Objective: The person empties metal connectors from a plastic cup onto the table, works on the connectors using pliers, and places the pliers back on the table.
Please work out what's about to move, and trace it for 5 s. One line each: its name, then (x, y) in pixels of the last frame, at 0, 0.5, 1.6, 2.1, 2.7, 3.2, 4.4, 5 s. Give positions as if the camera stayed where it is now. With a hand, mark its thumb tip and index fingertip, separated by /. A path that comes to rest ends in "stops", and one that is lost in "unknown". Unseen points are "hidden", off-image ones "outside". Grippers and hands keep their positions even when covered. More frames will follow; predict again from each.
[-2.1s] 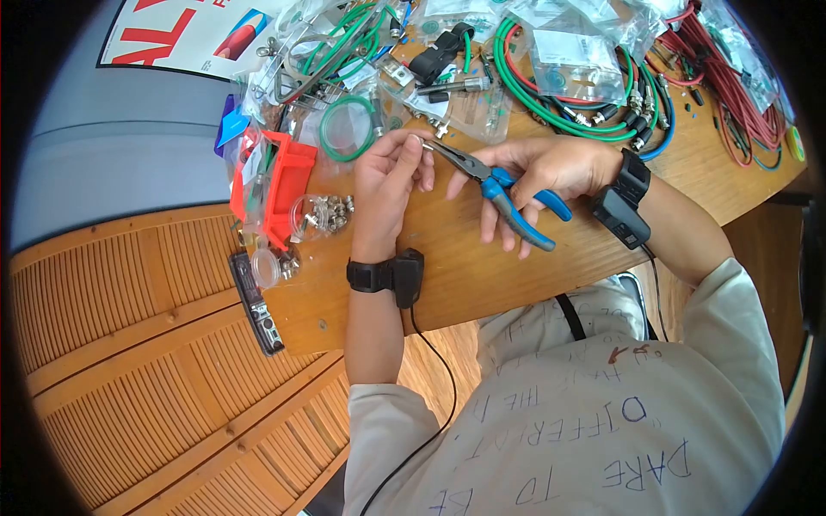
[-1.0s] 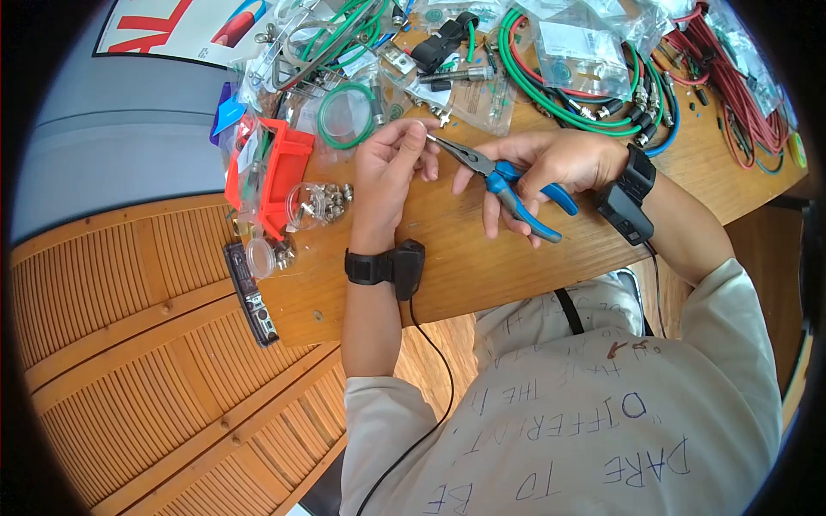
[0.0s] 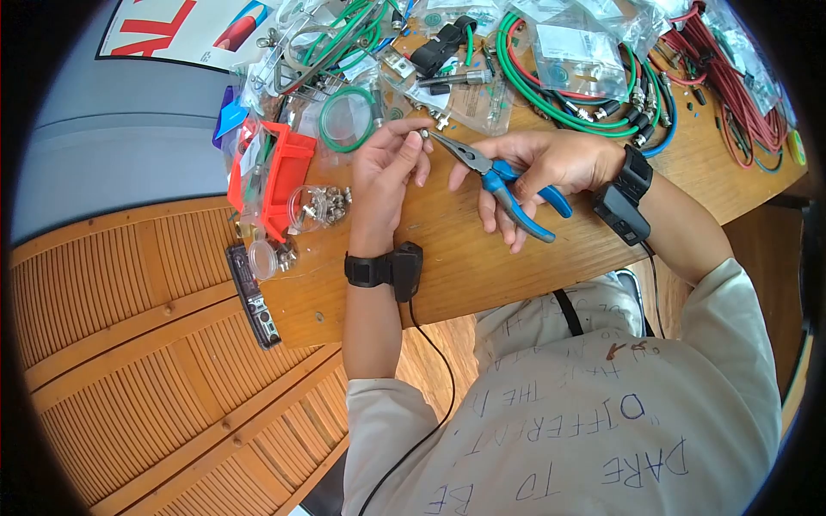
small metal connector: (423, 133) (429, 134) (399, 135) hidden hidden hidden hidden hidden
small metal connector: hidden hidden hidden hidden hidden (378, 150) (407, 120) (416, 128)
left hand: (414, 133)/(428, 117) (419, 135)/(430, 125) (407, 132)/(414, 127) (309, 205)/(299, 201) (345, 210)/(352, 186) (377, 158)/(373, 147) (401, 128)/(416, 115) (413, 133)/(427, 119)

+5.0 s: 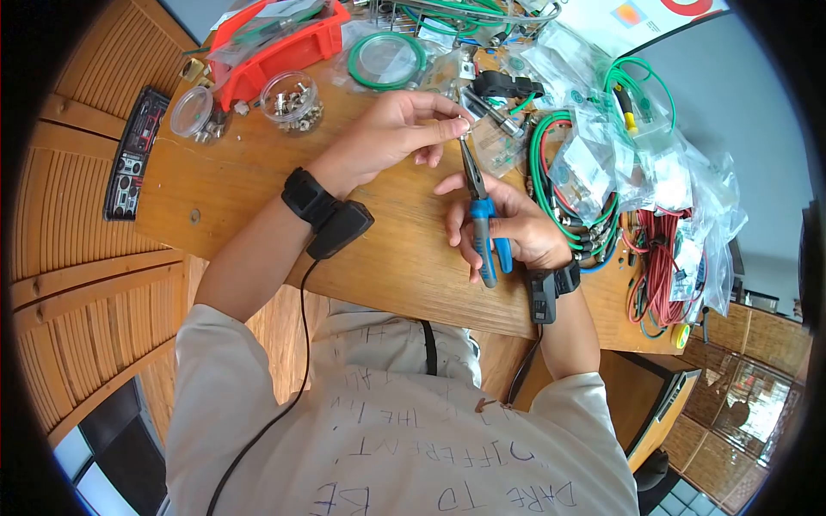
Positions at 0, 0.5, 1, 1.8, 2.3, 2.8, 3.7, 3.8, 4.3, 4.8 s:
left hand: (462, 126)/(473, 125) (464, 132)/(473, 127) (456, 117)/(469, 108) (461, 127)/(473, 124) (461, 127)/(474, 124) (463, 135)/(472, 132) (464, 140)/(472, 137) (464, 140)/(473, 137) (463, 133)/(475, 134) (462, 126)/(470, 140)

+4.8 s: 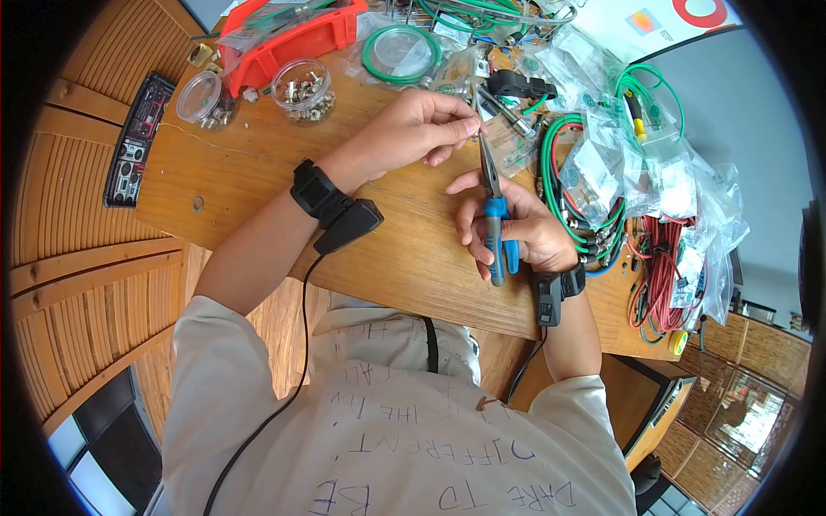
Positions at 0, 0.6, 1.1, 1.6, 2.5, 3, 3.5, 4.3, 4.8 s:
left hand: (478, 124)/(484, 138) (479, 123)/(483, 133) (480, 125)/(481, 133) (481, 124)/(481, 133) (481, 131)/(484, 133) (481, 133)/(485, 133) (480, 136)/(486, 135) stops

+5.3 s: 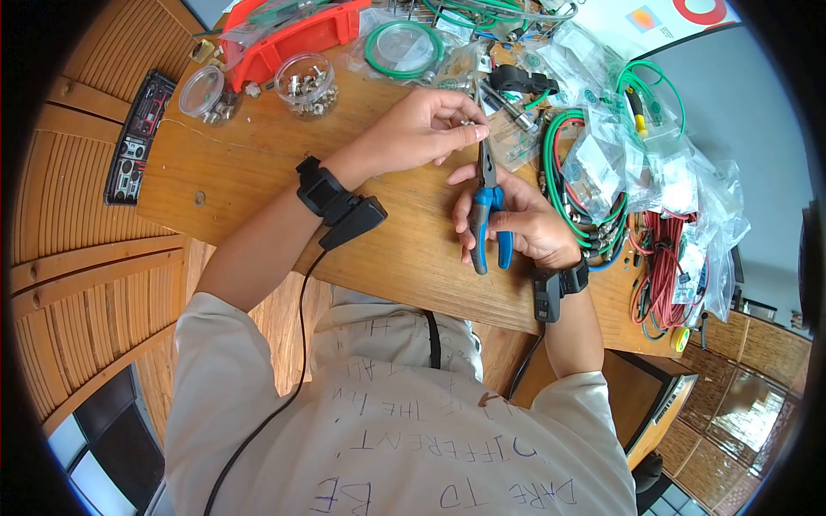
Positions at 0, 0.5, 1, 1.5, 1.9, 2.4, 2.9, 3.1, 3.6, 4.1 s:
left hand: (483, 133)/(486, 135) (480, 122)/(482, 117) (476, 113)/(482, 109) (478, 113)/(482, 106) (477, 119)/(482, 109) (479, 127)/(485, 121) (477, 119)/(483, 105) (478, 121)/(484, 115) (481, 123)/(486, 124) (482, 124)/(488, 127)
right hand: (487, 236)/(452, 179) (489, 233)/(454, 176) (498, 235)/(467, 179) (491, 240)/(457, 194) stops

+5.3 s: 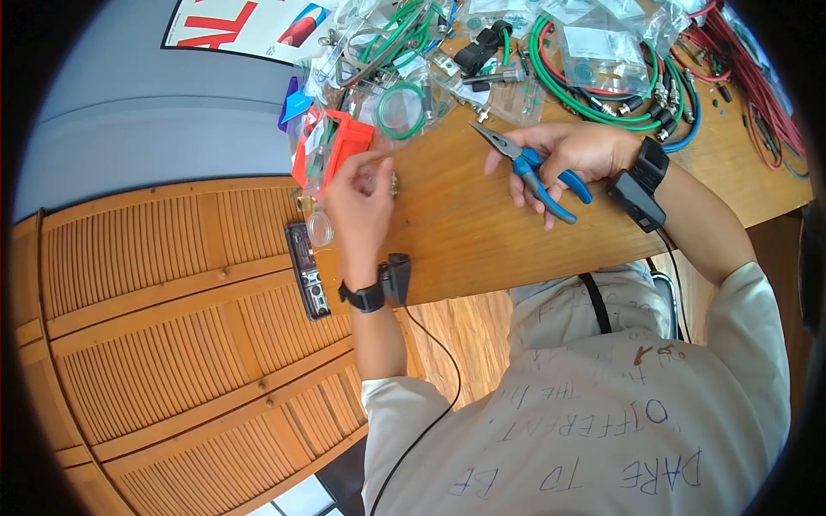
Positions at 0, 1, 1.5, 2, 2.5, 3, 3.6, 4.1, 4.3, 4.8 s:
small metal connector: hidden (446, 111) (455, 122) (462, 124) (463, 124) stops
left hand: (389, 161)/(382, 155) (446, 116)/(449, 107) (444, 118)/(455, 111) (456, 122)/(465, 116) (457, 123)/(466, 115) (461, 123)/(470, 109) (455, 125)/(466, 117) (462, 128)/(473, 126) stops

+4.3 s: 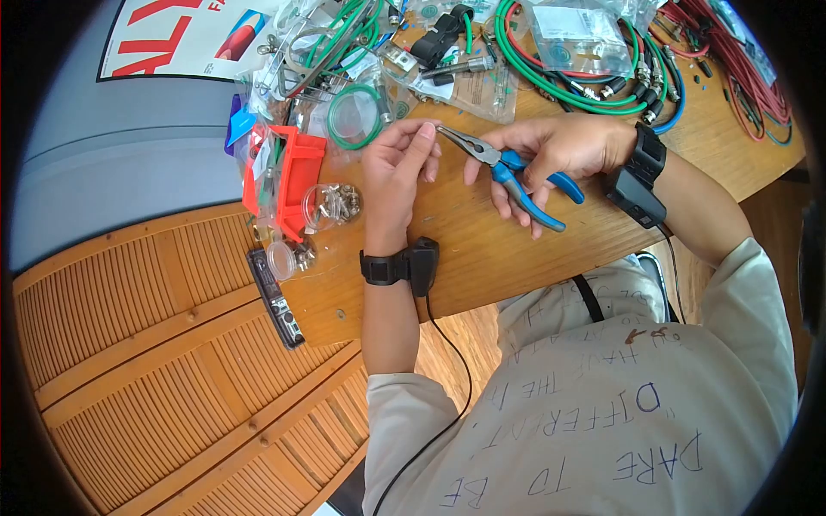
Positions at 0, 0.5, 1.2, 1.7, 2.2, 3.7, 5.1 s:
left hand: (425, 127)/(437, 122) (424, 127)/(439, 123) (425, 126)/(438, 122) (436, 132)/(445, 132) (419, 126)/(435, 126) (413, 122)/(430, 125) (442, 130)/(449, 130)

